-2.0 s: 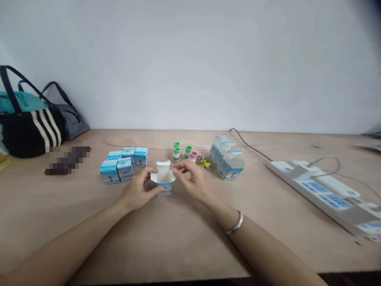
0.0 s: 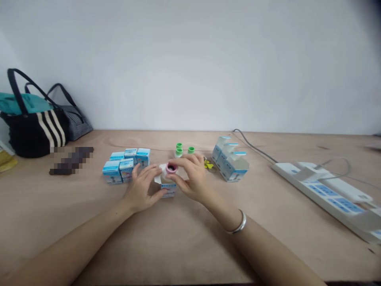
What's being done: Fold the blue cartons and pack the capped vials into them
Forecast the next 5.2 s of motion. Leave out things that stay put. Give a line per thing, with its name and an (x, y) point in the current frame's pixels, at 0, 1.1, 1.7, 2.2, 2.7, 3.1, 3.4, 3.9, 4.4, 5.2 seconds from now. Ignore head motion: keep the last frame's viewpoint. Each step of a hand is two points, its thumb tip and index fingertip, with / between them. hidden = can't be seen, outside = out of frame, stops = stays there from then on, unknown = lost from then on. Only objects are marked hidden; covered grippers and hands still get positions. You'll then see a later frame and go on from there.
pink-capped vial: (171, 169) (167, 179) (167, 179) (167, 179) (167, 179) (167, 179) (167, 179) hidden hidden hidden
metal clamp with yellow key: hidden (199, 160) (183, 166) (187, 161) (172, 173) (176, 173) hidden hidden hidden hidden
left hand: (164, 189)/(163, 171) (164, 189)/(163, 171) (164, 190)/(166, 175) (164, 190)/(166, 174) (163, 190)/(165, 174) (164, 190)/(165, 174) (164, 191)/(166, 174) (163, 188)/(164, 176) (163, 188)/(159, 173) (165, 187)/(170, 177)
right hand: (167, 173)/(168, 164) (199, 171)/(198, 169) (186, 163)/(190, 169) (189, 159)/(192, 166) (176, 167)/(177, 175) (180, 164)/(182, 174) (174, 169)/(178, 172) (172, 175)/(170, 168) (172, 181)/(171, 178) (174, 183)/(175, 180)

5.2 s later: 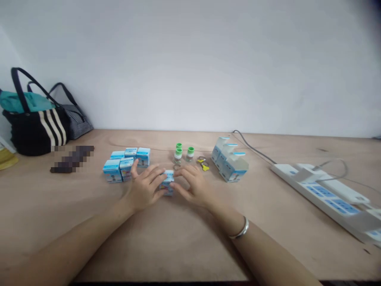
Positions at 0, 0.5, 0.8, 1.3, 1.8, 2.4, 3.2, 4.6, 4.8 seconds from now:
blue and white carton: (168, 183) (140, 168) (138, 163) stops
blue and white carton: (237, 168) (238, 161) (209, 165) (162, 177) (164, 179) (166, 178) (165, 182) stops
green-capped vial: (178, 156) (178, 156) (178, 156) (178, 156) (178, 156) (177, 154) (170, 171) (165, 178) (165, 178)
metal clamp with yellow key: (179, 168) (179, 168) (179, 168) (179, 168) (179, 168) (179, 168) hidden (169, 168) (171, 180)
left hand: (164, 186)/(169, 176) (142, 169)/(147, 159) (157, 186)/(164, 173) (163, 190)/(163, 166) (159, 185)/(160, 170) (163, 187)/(161, 177) (162, 187)/(160, 169) (163, 186)/(163, 177) (162, 186)/(163, 177)
right hand: (173, 182)/(174, 179) (223, 166)/(227, 165) (213, 159)/(211, 163) (167, 181)/(162, 171) (174, 174)/(173, 175) (180, 155)/(179, 151) (173, 173)/(177, 173) stops

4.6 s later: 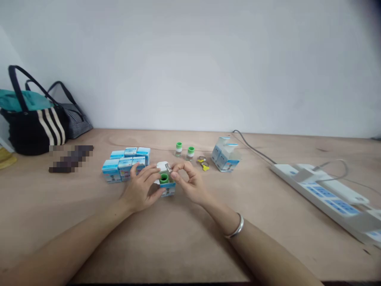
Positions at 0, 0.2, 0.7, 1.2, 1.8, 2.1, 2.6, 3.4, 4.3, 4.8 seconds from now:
blue and white carton: (167, 185) (167, 185) (167, 182) (167, 184) (169, 169) (155, 157) stops
blue and white carton: (227, 159) (227, 159) (227, 159) (227, 159) (227, 159) (227, 159) (228, 153) (163, 171) (164, 180) (169, 182)
metal clamp with yellow key: (169, 168) (171, 180) (171, 180) hidden hidden hidden hidden hidden hidden hidden
left hand: (163, 187)/(163, 177) (162, 187)/(163, 177) (162, 187)/(161, 174) (161, 186)/(160, 178) (160, 185)/(162, 175) (157, 184)/(159, 175) (159, 188)/(162, 181) (162, 188)/(161, 168) (165, 187)/(161, 170) (162, 188)/(162, 174)
right hand: (173, 172)/(174, 175) (173, 174)/(176, 173) (174, 171)/(171, 164) (170, 181)/(171, 177) (169, 173)/(170, 166) (158, 161)/(159, 152) (218, 154)/(218, 150) (162, 180)/(157, 169) (173, 174)/(171, 175) (195, 159)/(194, 159)

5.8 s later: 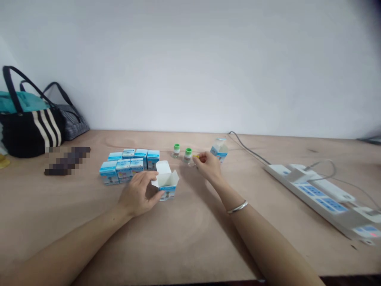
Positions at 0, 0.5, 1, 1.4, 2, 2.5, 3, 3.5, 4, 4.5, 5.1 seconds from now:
blue and white carton: (167, 184) (167, 182) (166, 187) (167, 186) (167, 186) (166, 188) (167, 184) (167, 186) (166, 179) (151, 164) (151, 164)
blue and white carton: (220, 150) (220, 150) (220, 150) (220, 150) (220, 150) (220, 150) (220, 150) (220, 150) (220, 150) (220, 150) (205, 147)
green-capped vial: (188, 155) (187, 154) (168, 173) (165, 182) (165, 182) (165, 182) (165, 182) hidden hidden hidden hidden
metal clamp with yellow key: (197, 158) hidden hidden hidden (192, 161) (171, 181) hidden hidden hidden hidden hidden
left hand: (160, 190)/(156, 180) (160, 190)/(157, 180) (160, 190)/(157, 176) (160, 190)/(162, 177) (160, 190)/(162, 178) (160, 190)/(162, 177) (161, 191)/(163, 181) (160, 190)/(160, 178) (162, 193)/(162, 189) (159, 192)/(161, 194) (162, 196)/(165, 196)
right hand: (195, 156)/(197, 157) (189, 153)/(189, 151) (173, 174)/(174, 174) (178, 171)/(172, 166) (190, 163)/(191, 165) (174, 172)/(176, 174) (171, 177)/(167, 171) (169, 182)/(169, 181) (168, 186)/(169, 177) (177, 163)/(176, 158) (201, 155)/(195, 151)

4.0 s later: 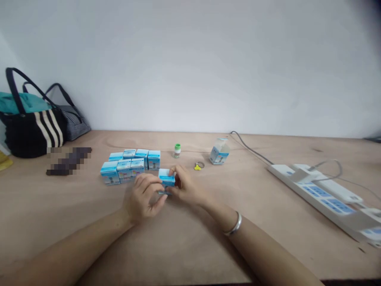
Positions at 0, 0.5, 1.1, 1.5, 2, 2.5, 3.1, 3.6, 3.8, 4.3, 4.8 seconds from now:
blue and white carton: (167, 180) (152, 164) stops
blue and white carton: (220, 153) (220, 153) (205, 147) (170, 171) (167, 180) (168, 182) (168, 183) (168, 188) stops
green-capped vial: (177, 150) (177, 150) (177, 150) (177, 150) (177, 150) (177, 150) (184, 147) (172, 175) (167, 182) stops
metal clamp with yellow key: (199, 166) (199, 166) (199, 166) (199, 166) (199, 166) (199, 166) (199, 166) (199, 166) (199, 166) (198, 167) (176, 175)
left hand: (163, 193)/(163, 189) (160, 192)/(162, 194) (163, 197)/(166, 197) (163, 193)/(164, 175) (163, 190)/(161, 174) (164, 190)/(163, 182) (164, 192)/(162, 183) (163, 192)/(163, 175) (163, 192)/(164, 175) (164, 192)/(166, 181) (163, 192)/(166, 181)
right hand: (170, 186)/(170, 177) (178, 163)/(177, 158) (202, 155)/(197, 152) (168, 185)/(162, 176) (176, 178)/(172, 166) (183, 155)/(180, 150) (188, 150)/(191, 149) (175, 180)/(174, 171) (176, 173)/(173, 167) (203, 165)/(201, 167) (176, 177)/(176, 179)

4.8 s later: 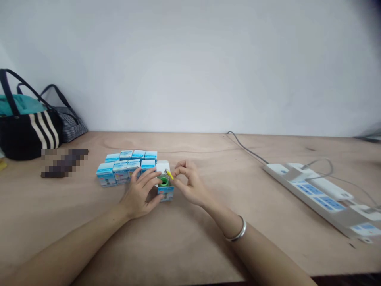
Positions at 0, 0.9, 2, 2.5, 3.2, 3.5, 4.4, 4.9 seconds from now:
blue and white carton: (134, 166) (134, 166) (134, 166) (134, 166) (134, 168) (133, 168) (162, 155) (161, 155)
blue and white carton: (151, 156) (151, 156) (151, 156) (151, 156) (151, 156) (150, 154) (171, 144) (171, 143)
blue and white carton: (148, 164) (148, 164) (148, 164) (148, 164) (148, 164) (147, 168) (172, 154) (172, 155)
blue and white carton: (166, 189) (166, 187) (166, 185) (166, 187) (167, 166) (159, 164) (181, 152) (182, 152)
group of closed blue cartons: (120, 166) (120, 166) (120, 166) (120, 166) (120, 162) (120, 163) (150, 150) (148, 152)
left hand: (160, 193)/(162, 182) (162, 191)/(161, 182) (160, 192)/(162, 183) (159, 191)/(159, 182) (140, 176)/(136, 156) unknown
right hand: (172, 177)/(172, 180) (173, 173)/(177, 178) (168, 178)/(168, 168) (169, 185)/(170, 183) (167, 171)/(166, 157) (147, 180)/(153, 150) (170, 159)/(169, 142) (165, 198)/(162, 176)

